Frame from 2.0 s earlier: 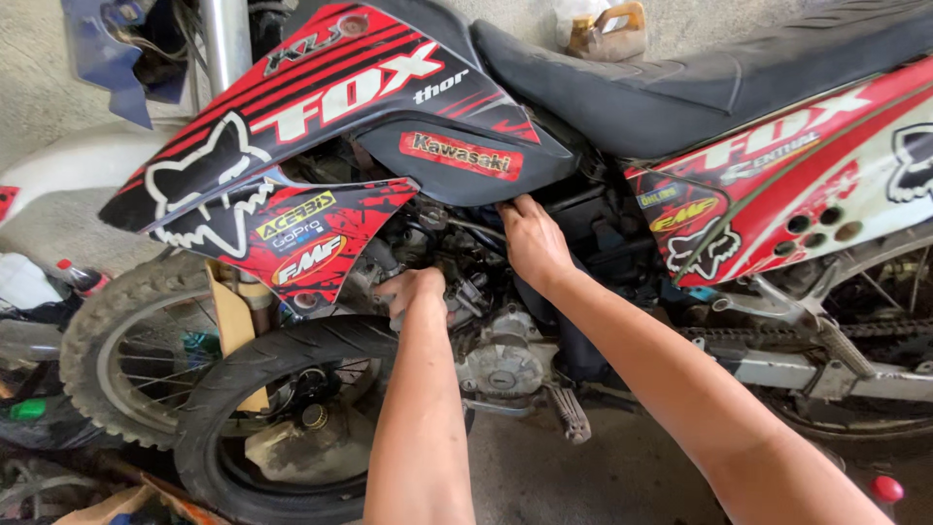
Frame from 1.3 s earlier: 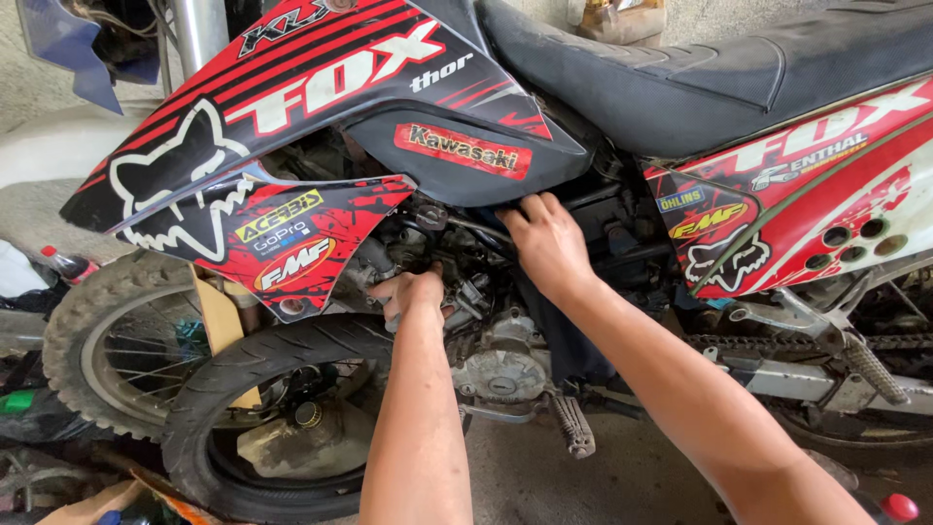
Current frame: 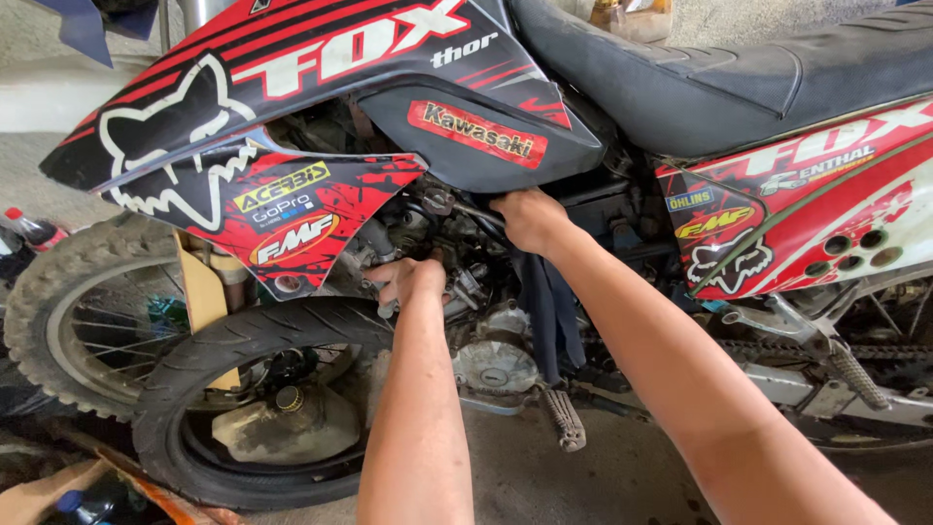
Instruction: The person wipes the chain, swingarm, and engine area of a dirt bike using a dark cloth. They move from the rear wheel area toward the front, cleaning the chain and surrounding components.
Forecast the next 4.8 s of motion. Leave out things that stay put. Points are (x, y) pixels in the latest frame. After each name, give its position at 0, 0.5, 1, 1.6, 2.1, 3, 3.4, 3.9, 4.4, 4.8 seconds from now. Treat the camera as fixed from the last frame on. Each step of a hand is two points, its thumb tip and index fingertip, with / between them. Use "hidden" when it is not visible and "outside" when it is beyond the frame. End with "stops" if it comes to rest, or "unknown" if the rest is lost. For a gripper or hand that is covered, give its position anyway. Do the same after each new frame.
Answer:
dark navy cloth: (547, 303) (545, 300) (542, 305) (544, 292) (557, 268) (550, 274) (560, 283) (547, 277) (567, 274) (580, 267)
left hand: (419, 260)/(361, 276) (416, 262)/(361, 272) (410, 259)/(361, 274) (438, 246)/(357, 271) (438, 243)/(353, 271) (444, 269)/(395, 260) (478, 175)/(452, 102) (476, 172)/(450, 100) (480, 177)/(454, 102) (484, 180)/(460, 101)
right hand: (512, 217)/(488, 203) (513, 214)/(493, 204) (509, 221)/(506, 220) (539, 230)/(534, 222) (601, 208)/(601, 190) (536, 180)/(539, 169) (555, 196)/(560, 190) (545, 236)/(536, 196) (536, 226)/(580, 167) (544, 204)/(583, 167)

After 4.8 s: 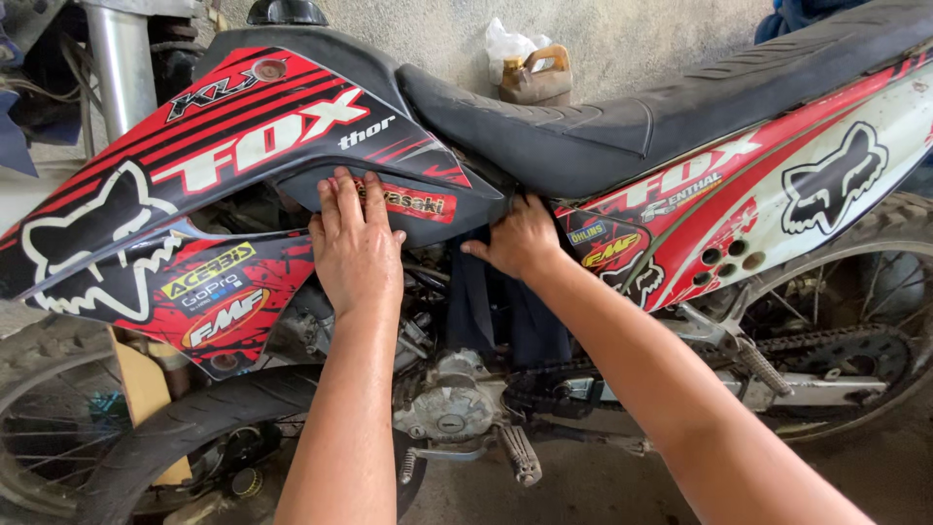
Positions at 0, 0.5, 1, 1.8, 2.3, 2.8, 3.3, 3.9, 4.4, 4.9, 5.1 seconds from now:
dark navy cloth: (503, 302) (502, 307) (494, 303) (490, 304) (495, 298) (500, 306) (494, 312) (484, 299) (491, 293) (485, 302) (493, 294)
left hand: (398, 236)/(365, 172) (400, 238)/(367, 175) (403, 240)/(370, 177) (410, 242)/(377, 179) (403, 243)/(370, 182) (404, 241)/(372, 181) (407, 244)/(375, 181) stops
right hand: (462, 249)/(495, 213) (475, 270)/(503, 213) (466, 242)/(492, 202) (466, 231)/(482, 197) (526, 285)/(524, 271) (547, 251)/(545, 241) (475, 275)/(507, 221) (472, 240)/(483, 217) (510, 264)/(521, 226) (487, 253)/(509, 228) (523, 261)/(527, 229)

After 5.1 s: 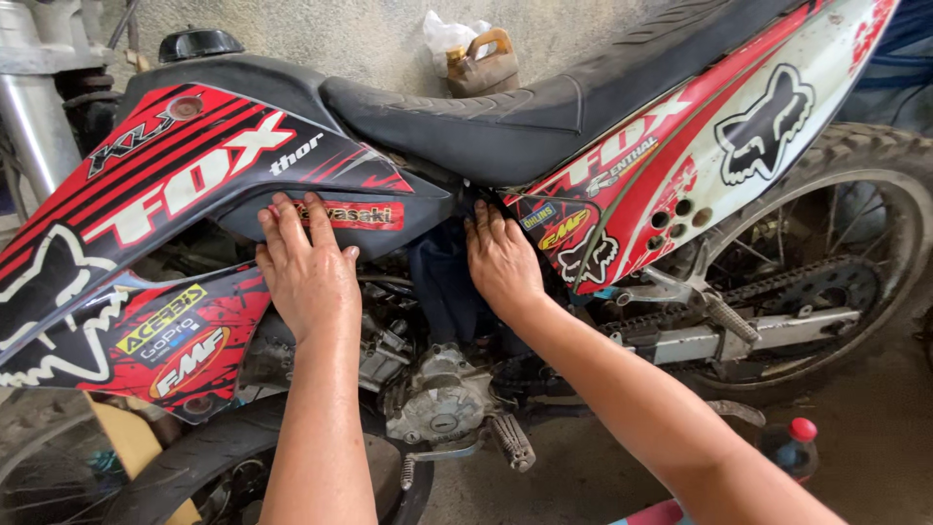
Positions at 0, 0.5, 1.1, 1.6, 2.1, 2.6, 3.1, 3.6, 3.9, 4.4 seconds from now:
dark navy cloth: (452, 287) (457, 291) (496, 321) (508, 320) (506, 305) (510, 303) (512, 313) (514, 308) (514, 305) (510, 301)
left hand: (354, 251)/(306, 195) (350, 251)/(300, 195) (484, 276)/(473, 280) (490, 221)/(476, 210) (489, 220)/(477, 212) (488, 223)/(473, 211) (479, 221)/(478, 230) (477, 221)/(472, 228) (475, 220)/(476, 231) (486, 218)/(473, 235)
right hand: (477, 249)/(475, 215) (503, 289)/(490, 264) (521, 340)/(488, 330) (543, 233)/(535, 183) (536, 223)/(530, 179) stops

